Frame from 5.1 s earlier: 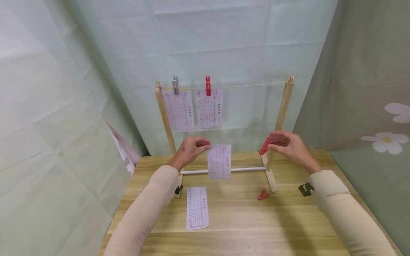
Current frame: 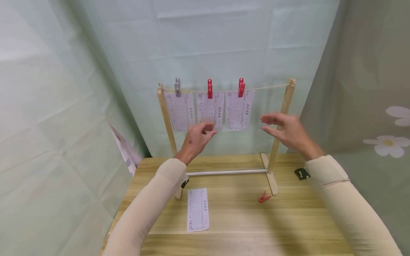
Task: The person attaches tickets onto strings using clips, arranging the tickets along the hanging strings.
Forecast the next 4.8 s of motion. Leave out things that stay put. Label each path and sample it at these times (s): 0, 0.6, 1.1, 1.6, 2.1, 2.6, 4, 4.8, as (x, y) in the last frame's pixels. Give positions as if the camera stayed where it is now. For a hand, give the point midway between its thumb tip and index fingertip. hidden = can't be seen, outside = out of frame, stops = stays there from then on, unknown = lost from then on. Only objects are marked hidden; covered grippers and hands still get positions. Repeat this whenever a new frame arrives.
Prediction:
white printed ticket: (198, 210) (198, 210) (198, 210) (198, 210) (198, 210) (199, 209) (202, 205) (217, 185)
red plastic clip: (264, 198) (264, 198) (264, 198) (264, 198) (264, 198) (264, 198) (268, 189) (269, 174)
left hand: (208, 129) (194, 161) (187, 179) (187, 186) (188, 189) (187, 189) (188, 184) (203, 169)
right hand: (256, 124) (264, 156) (266, 172) (265, 187) (261, 192) (260, 195) (265, 186) (264, 170)

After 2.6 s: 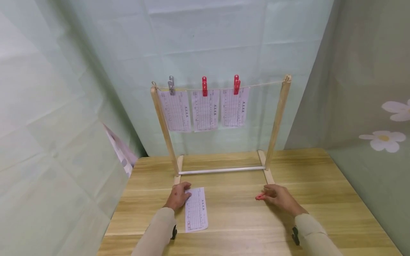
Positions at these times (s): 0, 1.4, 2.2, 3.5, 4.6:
white printed ticket: (196, 210) (199, 206) (213, 185) (231, 158) (245, 133)
red plastic clip: (261, 197) (266, 188) (266, 173) (274, 160) (282, 116)
left hand: (184, 190) (184, 184) (200, 169) (216, 141) (232, 113)
right hand: (257, 194) (262, 185) (261, 169) (270, 156) (279, 110)

